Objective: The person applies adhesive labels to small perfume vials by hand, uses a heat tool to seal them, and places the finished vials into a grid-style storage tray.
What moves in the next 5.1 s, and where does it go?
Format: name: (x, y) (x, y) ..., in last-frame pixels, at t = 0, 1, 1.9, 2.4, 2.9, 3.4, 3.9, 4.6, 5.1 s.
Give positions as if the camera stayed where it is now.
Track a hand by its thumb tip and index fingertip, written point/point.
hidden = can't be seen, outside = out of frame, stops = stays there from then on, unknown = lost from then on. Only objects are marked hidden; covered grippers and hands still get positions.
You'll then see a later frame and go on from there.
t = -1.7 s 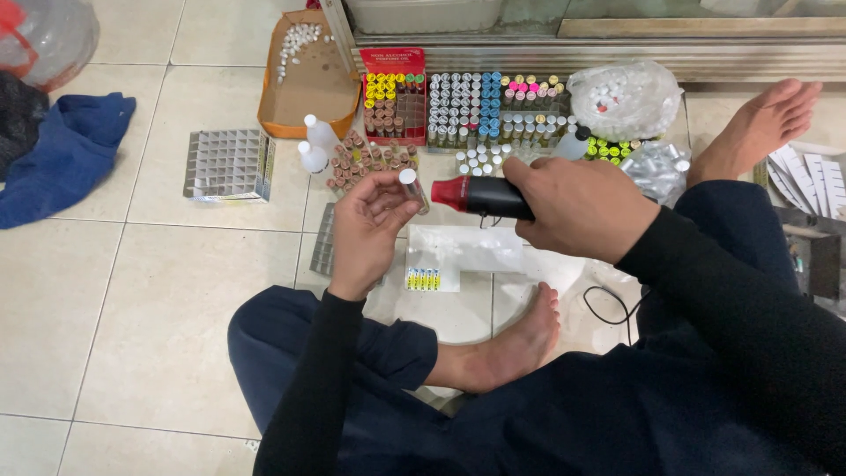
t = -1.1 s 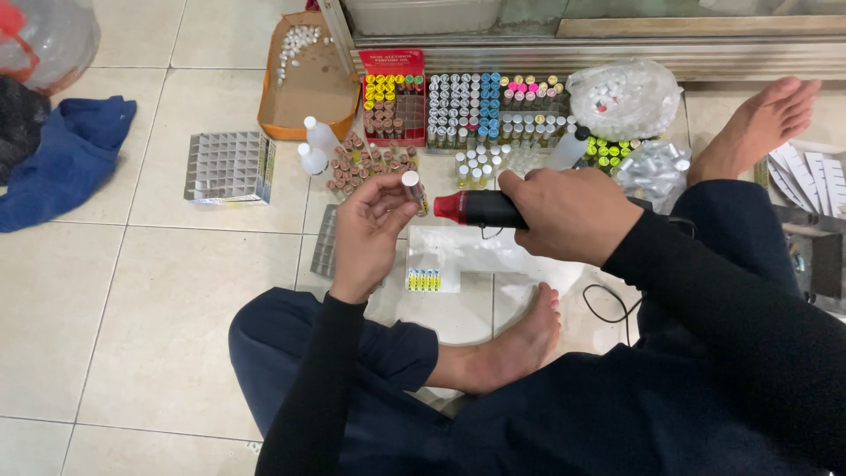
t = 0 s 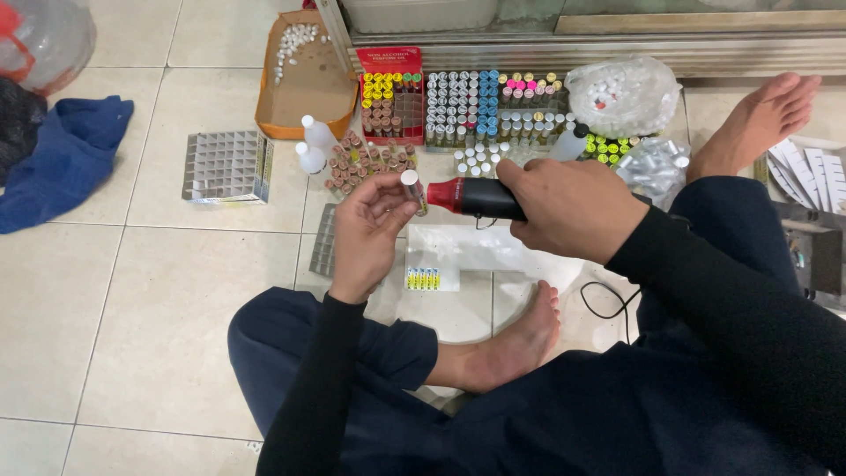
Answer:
black and red heat gun: (486, 198) (485, 197) (484, 207) (482, 202) (482, 192) (508, 181) (518, 201) (516, 207) (444, 185)
glass perfume vial with silver cap: (415, 192) (415, 190) (412, 191) (412, 193) (410, 192) (407, 188) (405, 209) (417, 228) (419, 211)
left hand: (415, 205)/(407, 176) (417, 204)/(408, 174) (418, 205)/(405, 177) (411, 205)/(405, 175) (411, 204)/(404, 175) (406, 200)/(398, 171) (399, 220)/(403, 201) (412, 238)/(417, 218) (410, 217)/(416, 194)
right hand: (527, 218)/(515, 190) (526, 219)/(516, 188) (523, 228)/(516, 198) (522, 226)/(512, 195) (515, 223)/(513, 187) (513, 213)/(524, 184) (512, 227)/(535, 203) (510, 232)/(534, 207) (452, 209)/(442, 155)

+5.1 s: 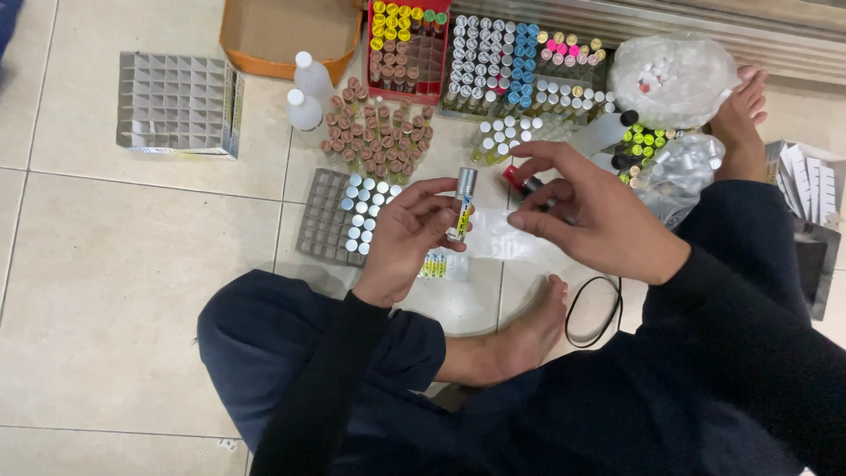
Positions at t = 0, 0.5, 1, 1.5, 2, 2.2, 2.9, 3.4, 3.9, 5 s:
glass perfume vial with silver cap: (461, 205) (490, 205) (491, 212) (494, 219) (498, 223) (503, 224) (502, 222) (504, 217) (463, 212) (338, 214)
left hand: (452, 213)/(456, 182) (478, 202)/(492, 179) (485, 221)/(490, 201) (483, 223)/(494, 206) (485, 222)/(498, 204) (485, 226)/(491, 194) (485, 230)/(491, 217) (483, 235)/(488, 223) (442, 237)/(433, 229) (260, 198)/(261, 197)
right hand: (520, 216)/(513, 145) (504, 201)/(503, 166) (499, 218)/(493, 200) (501, 217)/(496, 210) (505, 217)/(509, 211) (510, 212)/(513, 212) (499, 223)/(491, 214) (507, 218)/(504, 210) (468, 207)/(465, 201) (344, 212)/(331, 199)

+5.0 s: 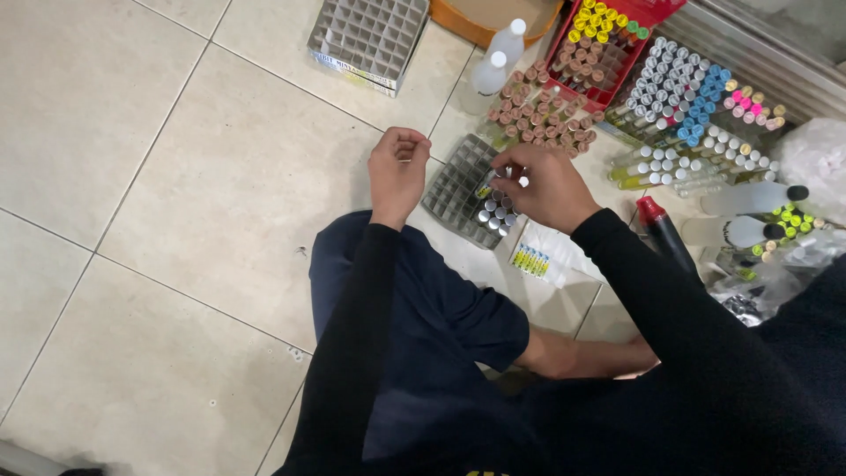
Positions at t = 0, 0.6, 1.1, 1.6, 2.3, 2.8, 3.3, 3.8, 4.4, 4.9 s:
left hand: (423, 142)/(423, 141) (420, 148)/(422, 146) (426, 150)/(427, 149) (428, 151)/(429, 149) (429, 151)/(431, 150) (430, 151)/(430, 150) (457, 147)/(450, 147) (469, 135)/(465, 131) (459, 142)/(455, 141) (459, 150)/(455, 147)
right hand: (498, 183)/(493, 166) (493, 185)/(488, 171) (490, 186)/(489, 170) (491, 190)/(491, 175) (488, 193)/(492, 181) (498, 188)/(499, 164) (758, 200)/(751, 174) (789, 213)/(788, 209) (694, 179)/(695, 160) (685, 167)/(689, 160)

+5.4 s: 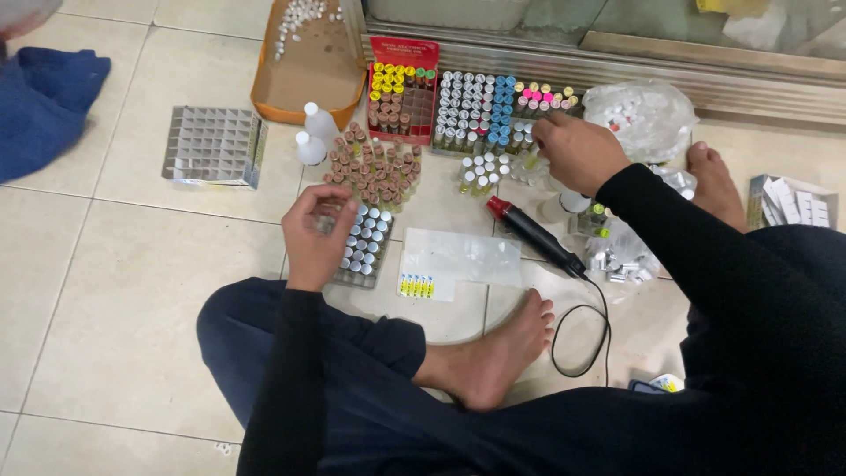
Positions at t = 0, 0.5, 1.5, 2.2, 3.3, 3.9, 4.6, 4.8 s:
glass perfume vial with silver cap: (533, 155) (432, 218) (389, 219) (391, 221) (397, 222) stops
left hand: (355, 199)/(348, 195) (426, 238)/(430, 209) (393, 227)/(392, 211) (395, 228)/(392, 213) (400, 232)/(397, 216) stops
right hand: (543, 154)/(545, 146) (434, 212)/(437, 207) (439, 272)/(432, 261) stops

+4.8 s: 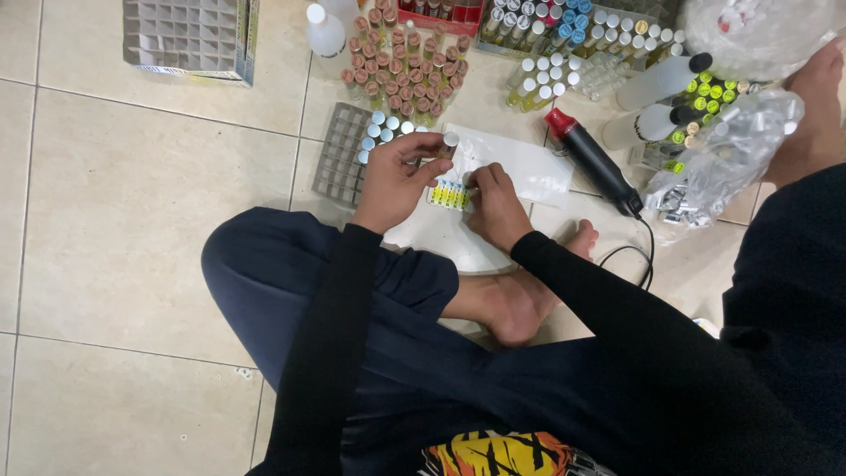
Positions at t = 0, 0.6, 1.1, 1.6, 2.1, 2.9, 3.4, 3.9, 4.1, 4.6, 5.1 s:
glass perfume vial with silver cap: (448, 149) (450, 149) (448, 149) (447, 150) (479, 151) (506, 138) (512, 131) (490, 124) (490, 123) (518, 107) (574, 121)
small yellow and blue label: (467, 197) (467, 197) (468, 198) (472, 198) (586, 176) (706, 154) (713, 141) (708, 135) (714, 135) (732, 128) (772, 179)
left hand: (449, 165)/(447, 144) (450, 165)/(448, 144) (448, 163)/(447, 145) (449, 164)/(446, 146) (538, 185)/(503, 150) (582, 152)/(528, 148) (597, 144)/(535, 146) (582, 133)/(520, 134) (586, 132)/(519, 133) (510, 106)/(547, 77) (581, 120)/(563, 88)
right hand: (476, 199)/(470, 187) (473, 194)/(473, 189) (472, 194)/(470, 191) (479, 195)/(475, 192) (585, 156)/(574, 160) (618, 162)/(603, 136) (621, 123)/(627, 133) (701, 42)/(670, 65) (617, 139)/(611, 118) (650, 93)/(641, 108) (661, 142)/(644, 150)

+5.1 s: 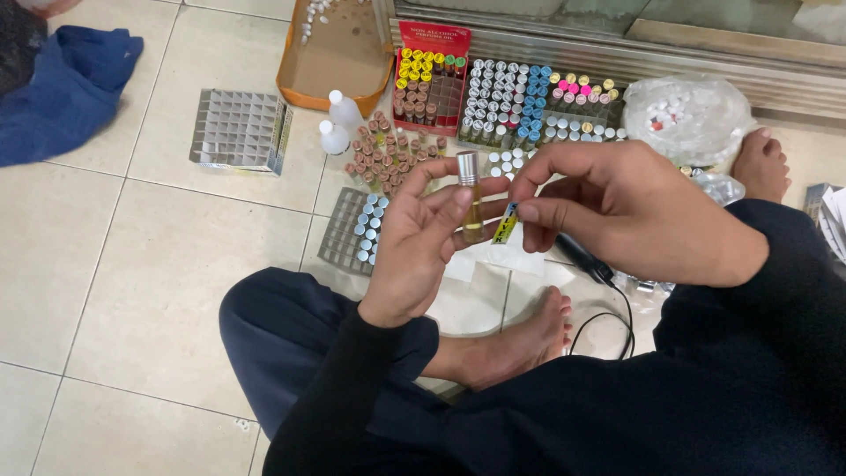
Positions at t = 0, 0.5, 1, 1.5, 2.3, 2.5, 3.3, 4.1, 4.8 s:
glass perfume vial with silver cap: (471, 196) (482, 205) (481, 198) (480, 195) (481, 195) (483, 195) (492, 183) (483, 155) (484, 162)
small yellow and blue label: (506, 223) (502, 230) (495, 220) (493, 220) (493, 220) (494, 219) (500, 199) (493, 180) (489, 181)
left hand: (468, 195)/(466, 174) (474, 200)/(476, 186) (476, 199)/(468, 185) (477, 201)/(467, 185) (481, 204)/(464, 195) (483, 203)/(464, 196) (487, 191)/(479, 180) (476, 160)/(469, 152) (480, 165)/(471, 157)
right hand: (521, 209)/(513, 214) (508, 235)/(514, 215) (505, 233)/(501, 171) (500, 230)/(504, 173) (499, 228)/(519, 178) (501, 227)/(520, 182) (507, 208)/(529, 162) (494, 188)/(511, 153) (492, 189)/(504, 153)

